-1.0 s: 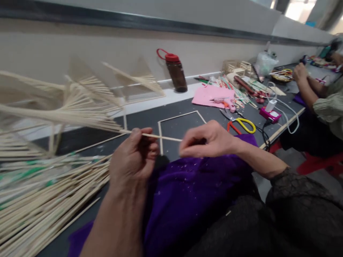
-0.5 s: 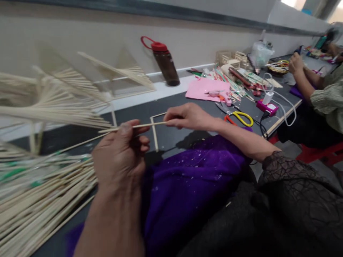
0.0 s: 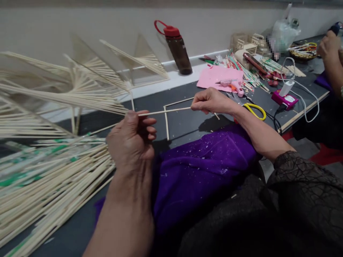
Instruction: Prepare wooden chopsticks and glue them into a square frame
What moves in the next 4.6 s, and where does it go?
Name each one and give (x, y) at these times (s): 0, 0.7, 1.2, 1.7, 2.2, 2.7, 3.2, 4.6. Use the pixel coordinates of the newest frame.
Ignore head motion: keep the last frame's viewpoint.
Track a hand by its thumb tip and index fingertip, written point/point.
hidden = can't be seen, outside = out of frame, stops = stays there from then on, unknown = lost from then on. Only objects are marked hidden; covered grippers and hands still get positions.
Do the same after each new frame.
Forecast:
wooden chopstick: (159, 112) (149, 115) (161, 117) (162, 119) (156, 114) (137, 117) (139, 117) (149, 112)
pink hot glue gun: (231, 84) (231, 84) (233, 74) (171, 25) (160, 69) (158, 71) (166, 66) (166, 70)
left hand: (131, 111)/(144, 113) (158, 111)/(164, 114) (174, 116)/(178, 118) (170, 117)/(170, 113) (164, 114)/(176, 118) (148, 115)/(151, 114) (145, 113)/(147, 112) (150, 119)/(154, 110)
right hand: (191, 108)/(194, 113) (228, 83)/(229, 87) (238, 83)/(239, 85) (187, 54)/(194, 62) (183, 82)/(187, 92) (180, 78)/(185, 95) (181, 75)/(184, 92) (186, 80)/(198, 98)

